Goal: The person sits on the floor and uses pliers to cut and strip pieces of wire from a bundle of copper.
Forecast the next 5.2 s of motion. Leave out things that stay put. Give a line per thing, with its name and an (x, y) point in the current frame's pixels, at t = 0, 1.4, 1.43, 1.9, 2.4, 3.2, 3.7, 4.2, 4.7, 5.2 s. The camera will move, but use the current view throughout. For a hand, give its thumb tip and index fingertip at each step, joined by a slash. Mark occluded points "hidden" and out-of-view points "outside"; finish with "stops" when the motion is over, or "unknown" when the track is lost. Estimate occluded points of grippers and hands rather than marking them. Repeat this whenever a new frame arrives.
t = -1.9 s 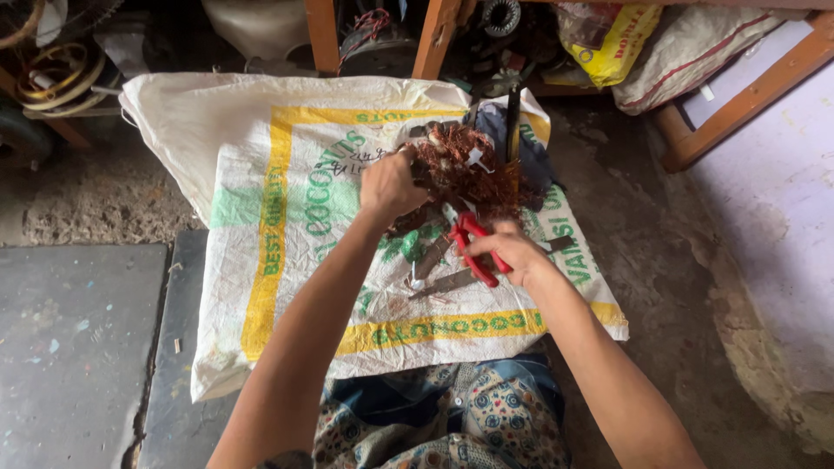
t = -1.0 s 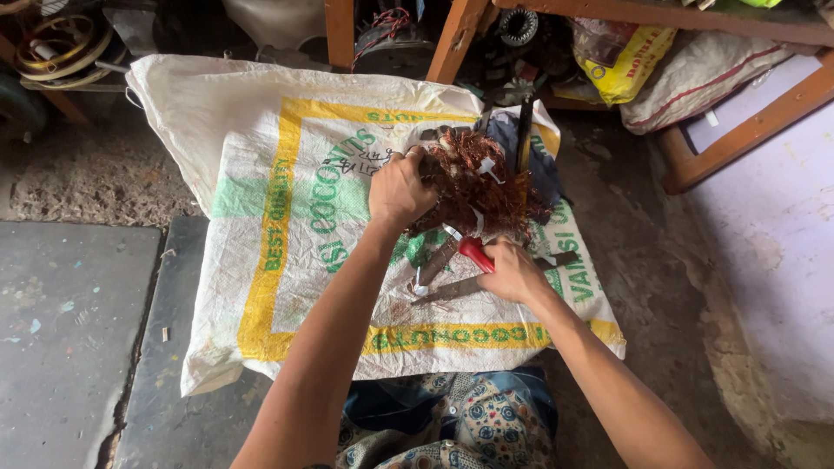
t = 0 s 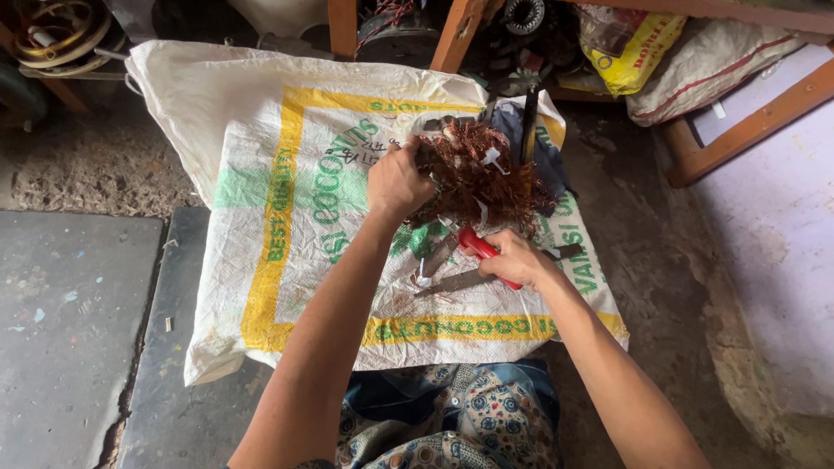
red-handled pliers: (474, 244) (474, 242) (474, 242) (470, 247) (468, 245) (470, 236) (455, 241) (468, 243) (467, 242) (461, 241)
left hand: (420, 181)/(414, 133) (413, 182)/(414, 138) (413, 182)/(414, 138) (418, 186)/(422, 144) (419, 182)/(414, 142) (399, 184)/(398, 149) (410, 181)/(406, 139) (450, 170)/(413, 144) (443, 167)/(407, 142) (443, 171)/(410, 153)
right hand: (484, 274)/(472, 257) (487, 262)/(488, 238) (480, 260)/(486, 240) (454, 269)/(480, 270) (480, 273)/(485, 267) (484, 261)/(482, 259) (472, 258)/(468, 252) (466, 264)/(467, 258) (446, 248)/(466, 257) (444, 263)/(470, 265)

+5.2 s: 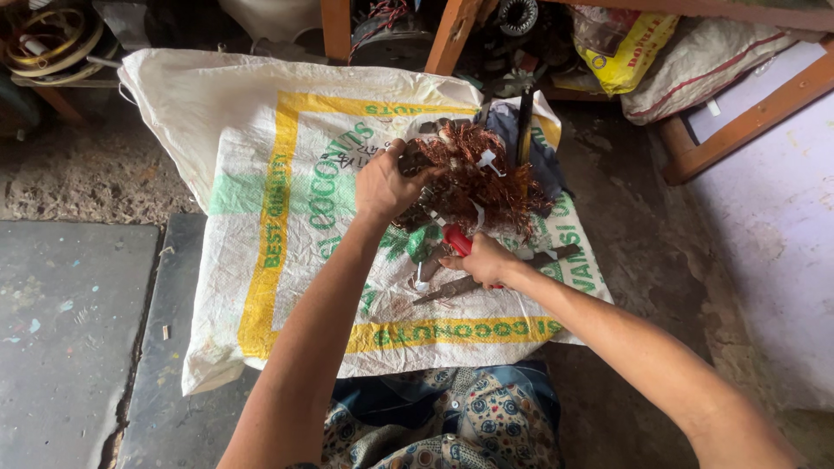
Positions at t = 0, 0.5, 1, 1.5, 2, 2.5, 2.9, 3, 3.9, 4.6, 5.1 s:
red-handled pliers: (459, 242) (456, 245) (465, 248) (464, 254) (463, 253) (466, 254) (469, 253) (467, 252) (434, 258) (478, 253) (464, 250)
left hand: (440, 173)/(407, 156) (456, 177)/(412, 137) (455, 178)/(415, 131) (461, 182)/(420, 141) (461, 188)/(423, 151) (458, 180)/(421, 142) (459, 177)/(418, 142) (458, 177)/(416, 144) (459, 186)/(425, 145) stops
right hand: (442, 265)/(468, 266) (470, 274)/(468, 267) (474, 268)/(475, 241) (469, 275)/(453, 260) (469, 267)/(458, 263) (463, 278)/(466, 268) (460, 268)/(461, 266) (456, 264)/(462, 259) (440, 290)/(454, 261) (480, 279)/(468, 269) (465, 271)/(455, 265)

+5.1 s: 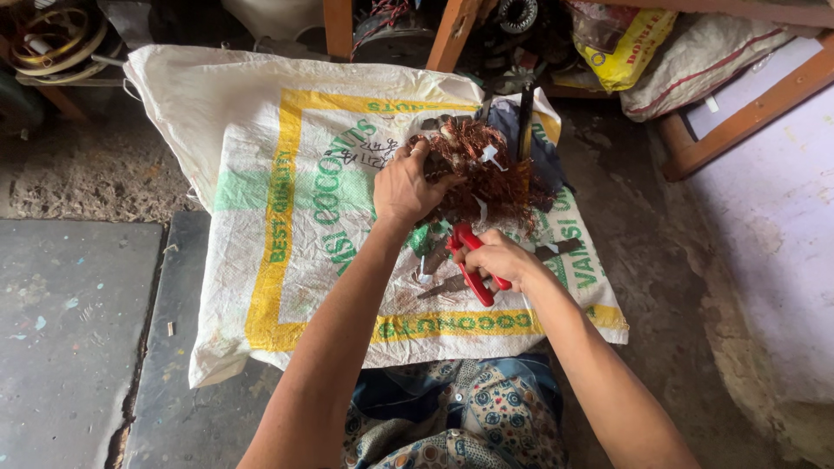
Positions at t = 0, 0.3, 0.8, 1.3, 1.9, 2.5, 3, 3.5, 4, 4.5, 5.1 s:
red-handled pliers: (467, 248) (460, 242) (457, 248) (462, 241) (463, 248) (465, 247) (465, 248) (481, 247) (497, 238) (467, 249) (457, 250)
right hand: (467, 268)/(457, 262) (460, 255)/(452, 253) (470, 274)/(464, 269) (464, 253)/(480, 234) (454, 252)/(458, 264) (467, 267)/(457, 258) (466, 265)/(459, 262) (493, 274)/(488, 277) (498, 265)/(488, 251) (466, 265)/(457, 260) (461, 262)/(465, 273)

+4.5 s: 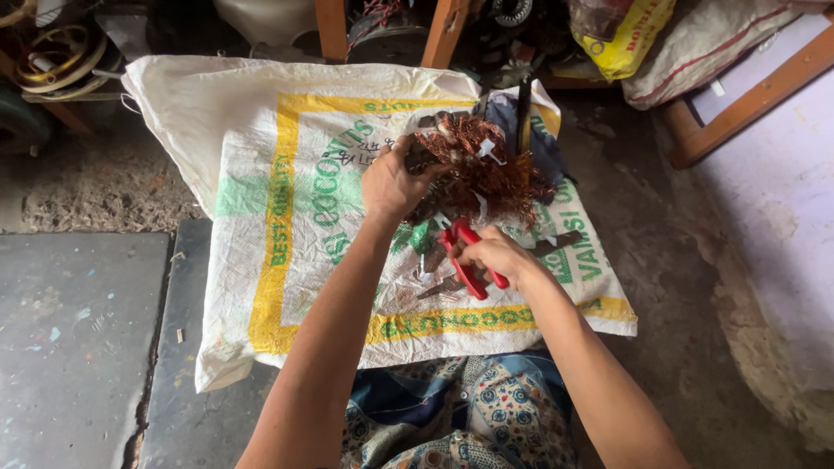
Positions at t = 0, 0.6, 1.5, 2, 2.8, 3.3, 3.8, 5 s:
red-handled pliers: (461, 245) (452, 246) (460, 231) (481, 242) (480, 224) (460, 218) (461, 225) (480, 223)
copper-wound ring coil: (420, 181) (414, 182) (415, 182) (409, 193) stops
left hand: (444, 172)/(407, 133) (445, 169)/(402, 136) (446, 170)/(410, 133) (415, 156)/(387, 152) (399, 207)/(381, 148) (396, 208)/(380, 149) (391, 209)/(377, 149) (388, 209)/(375, 152)
right hand: (461, 260)/(452, 256) (456, 258)/(461, 269) (466, 255)/(460, 249) (487, 267)/(488, 266) (495, 254)/(487, 245) (469, 246)/(465, 238) (455, 232)/(469, 238) (496, 248)/(484, 244)

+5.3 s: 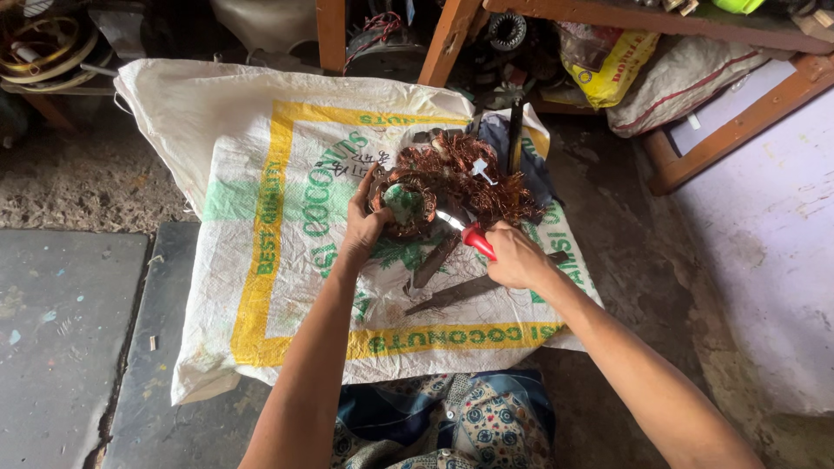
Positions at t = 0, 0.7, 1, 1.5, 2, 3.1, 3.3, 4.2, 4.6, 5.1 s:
red-handled pliers: (477, 240) (468, 236) (466, 234) (464, 230) (461, 233) (470, 242) (469, 237) (467, 254) (463, 242) (468, 243)
copper-wound ring coil: (405, 206) (402, 206) (401, 204) (403, 204) (405, 205) (397, 221) stops
left hand: (385, 219)/(375, 162) (383, 220)/(374, 163) (385, 219)/(375, 163) (386, 220)/(377, 163) (390, 219)/(379, 162) (426, 255)/(400, 206) (423, 254)/(397, 208) (425, 252)/(397, 211) (422, 249)/(397, 209) (420, 245)/(390, 230)
right hand: (505, 267)/(498, 261) (491, 274)/(492, 264) (488, 274)/(491, 264) (485, 273)/(485, 267) (481, 271)/(480, 268) (470, 261)/(468, 262) (467, 252)/(470, 255) (459, 283)/(470, 279) (462, 251)/(462, 259) (483, 263)/(469, 260)

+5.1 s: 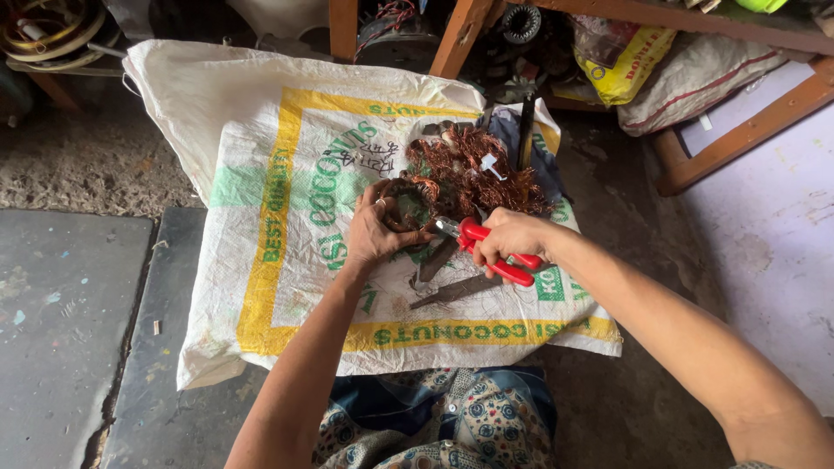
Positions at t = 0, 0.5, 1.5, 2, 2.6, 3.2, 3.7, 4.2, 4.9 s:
red-handled pliers: (478, 241) (474, 234) (478, 245) (467, 234) (474, 246) (472, 253) (471, 247) (457, 254) (470, 252)
copper-wound ring coil: (404, 210) (402, 210) (404, 210) (405, 210) (406, 209) (404, 211) (406, 218) (424, 192) (425, 193)
left hand: (430, 241)/(399, 225) (429, 244)/(403, 214) (433, 244)/(403, 213) (431, 244)/(402, 222) (433, 240)/(402, 221) (435, 243)/(404, 216) (408, 207)/(383, 188) (402, 182)/(420, 124) (415, 178)/(408, 166)
right hand: (493, 262)/(478, 258) (474, 249)/(472, 248) (475, 263)/(474, 257) (462, 247)/(471, 245) (458, 251)/(474, 265) (456, 285)/(472, 275) (481, 275)/(481, 265) (474, 280)/(476, 243) (467, 268)/(466, 262)

